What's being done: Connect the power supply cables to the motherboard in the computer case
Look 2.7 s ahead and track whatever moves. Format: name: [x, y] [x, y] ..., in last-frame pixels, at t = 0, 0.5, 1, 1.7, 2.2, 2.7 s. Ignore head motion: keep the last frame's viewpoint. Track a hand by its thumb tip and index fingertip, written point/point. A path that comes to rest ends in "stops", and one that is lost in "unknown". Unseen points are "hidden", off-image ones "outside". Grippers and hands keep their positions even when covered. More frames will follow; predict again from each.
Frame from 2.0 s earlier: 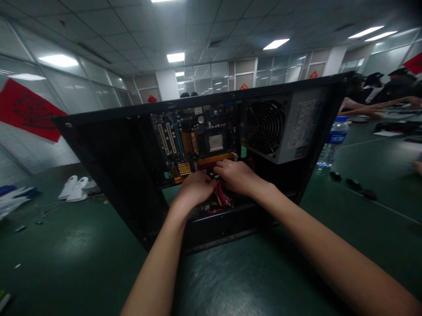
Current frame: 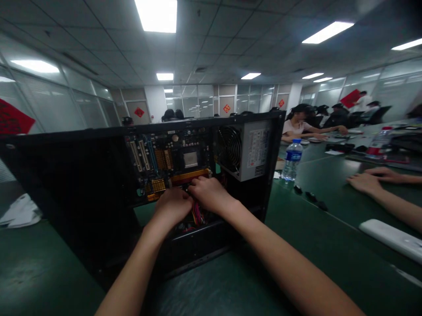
left hand: [188, 200]/[189, 208] [189, 197]/[188, 209] [189, 199]/[188, 208] [189, 200]/[186, 204] [190, 197]/[187, 204] [187, 193]/[183, 197]
right hand: [194, 193]/[193, 194] [194, 191]/[192, 190] [204, 190]/[199, 189] [201, 195]/[196, 191] [204, 193]/[198, 191] [203, 189]/[201, 191]

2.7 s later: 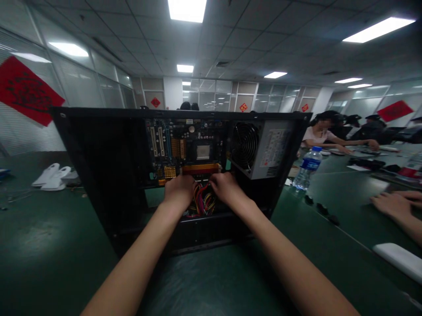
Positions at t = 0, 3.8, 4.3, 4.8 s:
black open computer case: [187, 177] [126, 183] [190, 179] [189, 179]
multicolored power cable bundle with black connector: [202, 195] [113, 215] [113, 215] [188, 203]
right hand: [211, 181]/[209, 183] [208, 187]/[204, 206] unknown

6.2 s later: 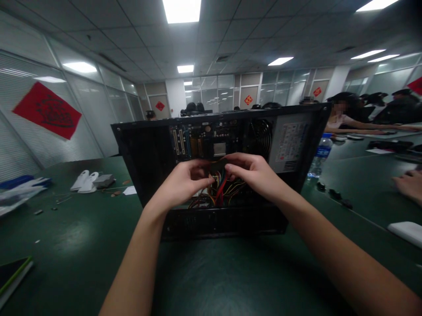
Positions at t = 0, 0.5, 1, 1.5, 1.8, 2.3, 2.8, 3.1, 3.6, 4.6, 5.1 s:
multicolored power cable bundle with black connector: [220, 181] [228, 180] [230, 184] [223, 183] [222, 184] [218, 176] [217, 175] [221, 175] [223, 177] [225, 187] [223, 188]
left hand: [216, 181]/[217, 167] [228, 182]/[225, 162] [233, 194]/[226, 163] [230, 195]/[220, 166] [227, 198]/[222, 169] [222, 187]/[217, 159] [218, 183]/[214, 156] [224, 186]/[214, 156] [223, 185]/[217, 156] [213, 174]/[215, 165] [217, 182]/[220, 181]
right hand: [224, 167]/[219, 162] [228, 165]/[222, 158] [223, 169]/[215, 161] [218, 186]/[205, 167] [221, 188]/[206, 167] [219, 176]/[211, 159] [216, 179]/[207, 158] [218, 173]/[207, 159] [219, 172]/[206, 159] [225, 170]/[216, 166] [232, 175]/[227, 175]

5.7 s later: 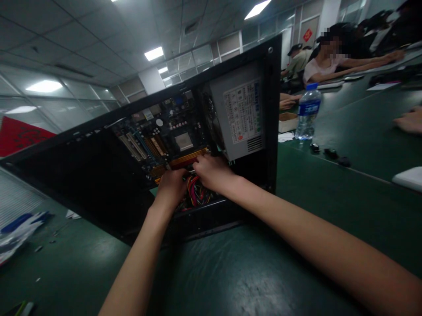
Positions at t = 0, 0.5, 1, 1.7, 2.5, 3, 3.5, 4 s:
left hand: [190, 178]/[191, 176] [189, 177]/[190, 176] [182, 177]/[184, 178] [186, 182]/[188, 185] [186, 182]/[191, 187] [185, 179]/[190, 178] stops

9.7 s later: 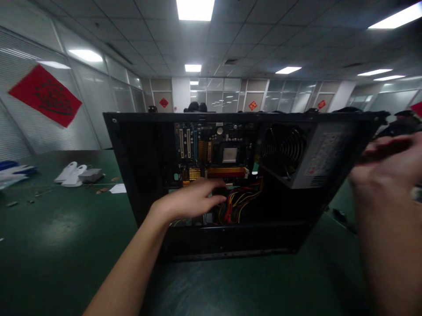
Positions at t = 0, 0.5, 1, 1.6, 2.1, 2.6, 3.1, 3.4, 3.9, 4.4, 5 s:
multicolored power cable bundle with black connector: [231, 204] [229, 197] [243, 186] [242, 183] [242, 189] [234, 193] [238, 197] [250, 202] [251, 210] [253, 213] [264, 220]
left hand: [224, 198]/[228, 193] [228, 175]/[230, 176] [224, 187]/[226, 180] [227, 180]/[226, 160] [232, 191]/[234, 157] [233, 212]/[230, 171] [254, 235]/[242, 177] [286, 254]/[263, 181] [284, 267]/[268, 189] [281, 261]/[273, 199] [307, 285]/[296, 207]

